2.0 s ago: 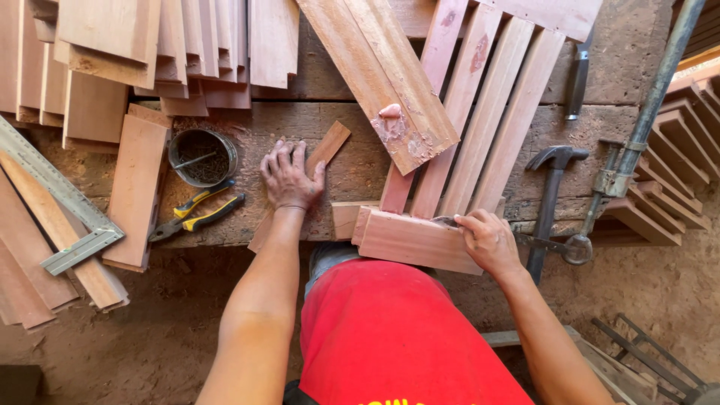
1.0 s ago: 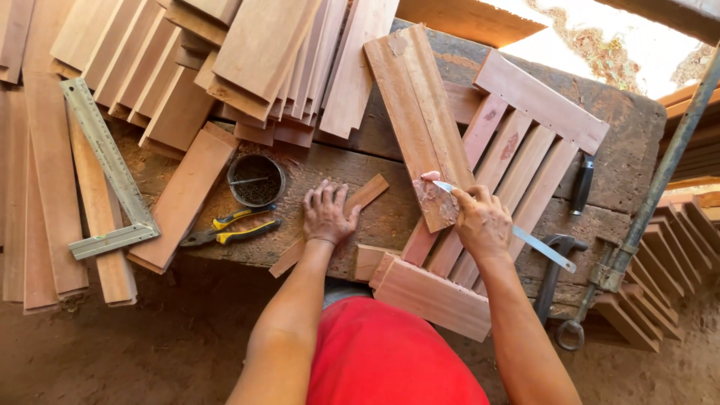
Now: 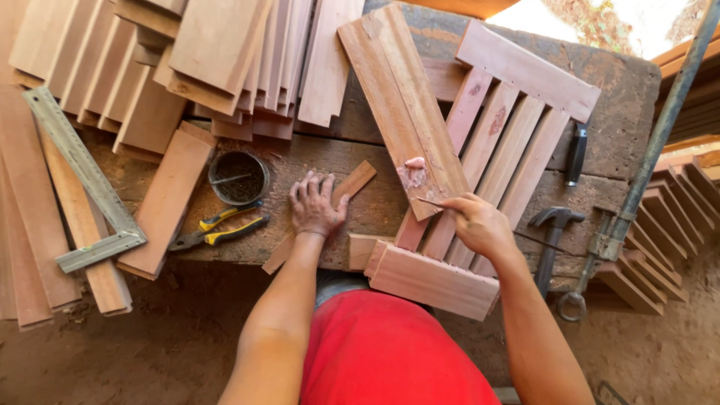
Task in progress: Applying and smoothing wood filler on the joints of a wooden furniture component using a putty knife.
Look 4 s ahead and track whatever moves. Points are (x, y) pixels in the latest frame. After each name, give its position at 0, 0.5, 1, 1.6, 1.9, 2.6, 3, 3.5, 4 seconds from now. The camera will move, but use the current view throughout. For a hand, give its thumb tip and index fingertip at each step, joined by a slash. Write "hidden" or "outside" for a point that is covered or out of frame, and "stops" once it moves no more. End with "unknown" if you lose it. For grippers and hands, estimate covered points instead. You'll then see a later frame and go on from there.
long thin metal putty blade: (501, 228) (492, 306) (508, 307) (505, 285) (514, 288) (502, 299) (495, 301) (494, 307) (491, 290)
right hand: (455, 216)/(442, 209) (460, 285)/(453, 273) (470, 286)/(457, 280) (457, 274)/(453, 265) (467, 274)/(463, 268) (462, 278)/(455, 269) (449, 280)/(442, 272) (458, 285)/(451, 276) (451, 277)/(446, 266)

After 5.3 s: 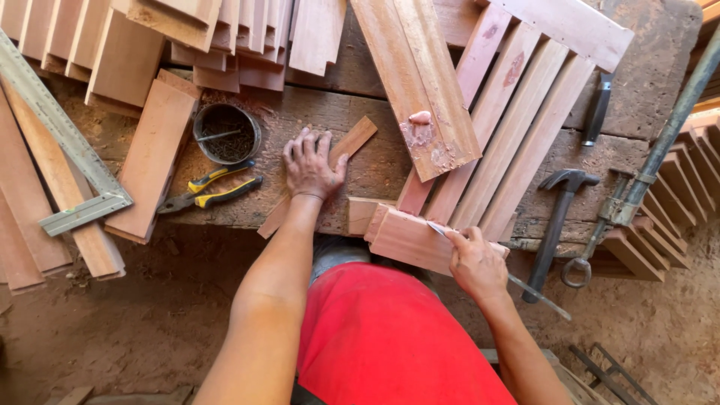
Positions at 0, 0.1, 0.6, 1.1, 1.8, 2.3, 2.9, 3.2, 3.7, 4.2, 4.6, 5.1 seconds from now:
long thin metal putty blade: (502, 272) (512, 275) (494, 275) (493, 267) (497, 267) (501, 256) (492, 259) (499, 261) (510, 265) (510, 260) (506, 256) (523, 256)
right hand: (456, 247)/(447, 240) (465, 249)/(455, 241) (454, 250)/(446, 237) (454, 246)/(444, 237) (455, 246)/(444, 235) (458, 238)/(448, 231) (451, 241)/(441, 234) (460, 239)/(452, 232) (469, 247)/(459, 242) (466, 243)/(458, 239) (462, 243)/(457, 233) (478, 243)/(474, 235)

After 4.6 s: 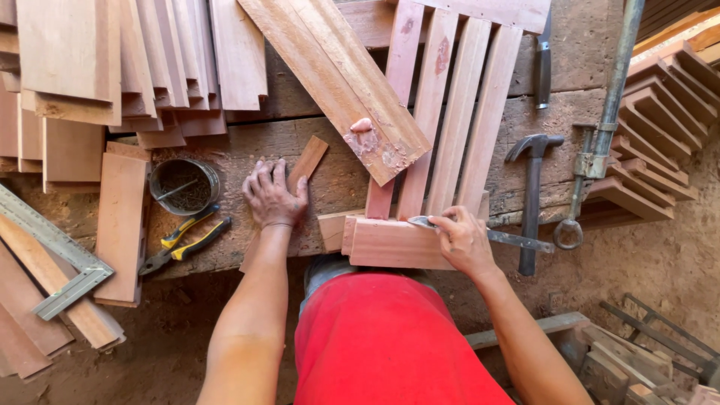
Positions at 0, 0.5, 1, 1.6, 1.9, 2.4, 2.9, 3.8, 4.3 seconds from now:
long thin metal putty blade: (484, 235) (501, 231) (505, 251) (519, 233) (524, 232) (511, 242) (512, 236) (515, 239) (506, 244)
right hand: (438, 232)/(432, 224) (455, 228)/(449, 221) (461, 237)/(453, 227) (470, 229)/(459, 226) (477, 228)/(465, 228) (469, 231)/(458, 226) (466, 228)/(456, 227) (470, 231)/(462, 231) (459, 237)/(449, 233)

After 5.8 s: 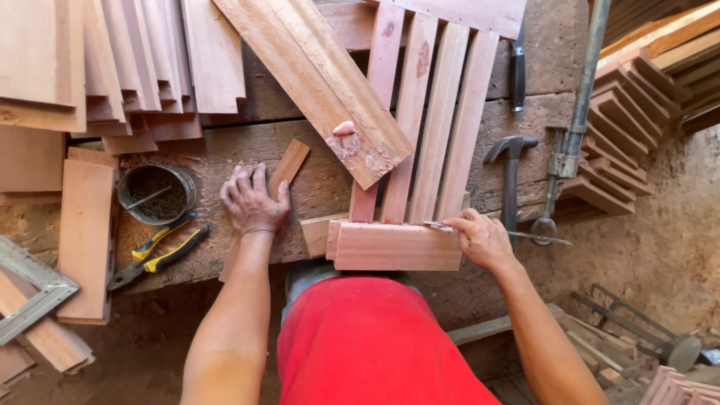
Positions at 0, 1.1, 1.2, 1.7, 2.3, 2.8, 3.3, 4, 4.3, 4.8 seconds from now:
long thin metal putty blade: (501, 232) (540, 231) (535, 234) (521, 232) (540, 232) (523, 242) (523, 241) (521, 250) (522, 243) (527, 237)
right hand: (455, 229)/(449, 227) (488, 228)/(482, 225) (485, 232)/(479, 228) (468, 231)/(463, 225) (486, 229)/(480, 224) (483, 234)/(476, 229) (477, 234)/(472, 231) (473, 239)/(467, 235) (478, 232)/(472, 229) (480, 232)/(475, 230)

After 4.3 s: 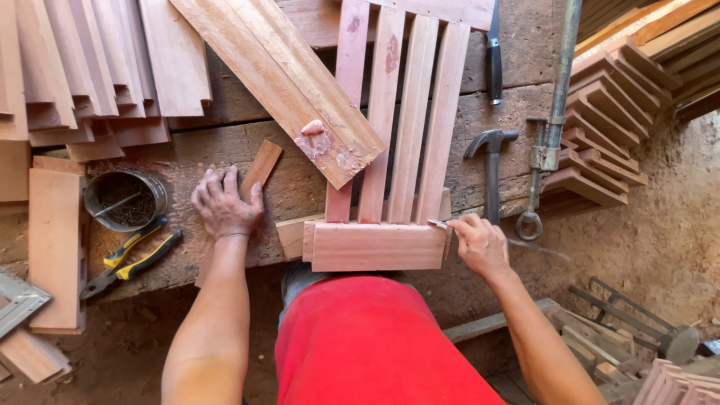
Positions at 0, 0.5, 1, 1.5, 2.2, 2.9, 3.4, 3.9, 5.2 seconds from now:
long thin metal putty blade: (502, 240) (506, 233) (502, 230) (495, 234) (519, 225) (507, 229) (501, 232) (503, 232) (504, 222)

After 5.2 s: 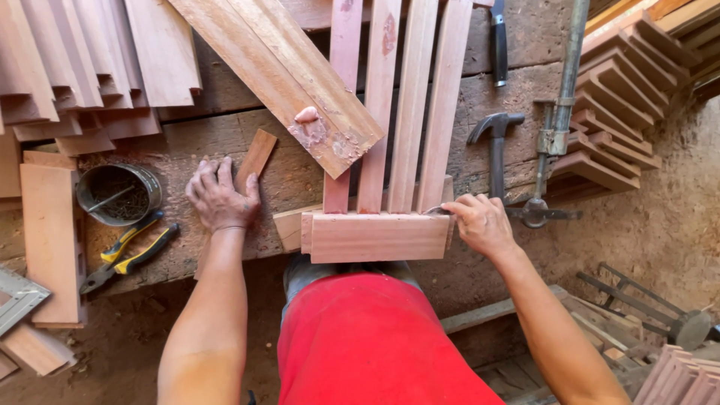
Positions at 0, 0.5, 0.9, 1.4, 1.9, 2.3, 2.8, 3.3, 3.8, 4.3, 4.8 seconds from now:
long thin metal putty blade: (506, 213) (534, 231) (436, 168) (405, 140) (416, 150) (513, 240) (520, 237) (521, 224) (516, 220) (513, 221) (523, 221)
left hand: (255, 174)/(228, 159) (252, 174)/(228, 159) (269, 172)/(245, 156) (267, 171)/(241, 153) (265, 169)/(240, 151) (264, 173)/(238, 156) stops
right hand: (455, 216)/(446, 210) (486, 221)/(480, 211) (383, 158)/(370, 147) (352, 132)/(340, 123) (372, 149)/(357, 145) (471, 229)/(463, 218) (469, 227)/(461, 224) (474, 222)/(467, 219) (466, 215)/(460, 212) (461, 221)/(453, 212) (471, 218)/(464, 211)

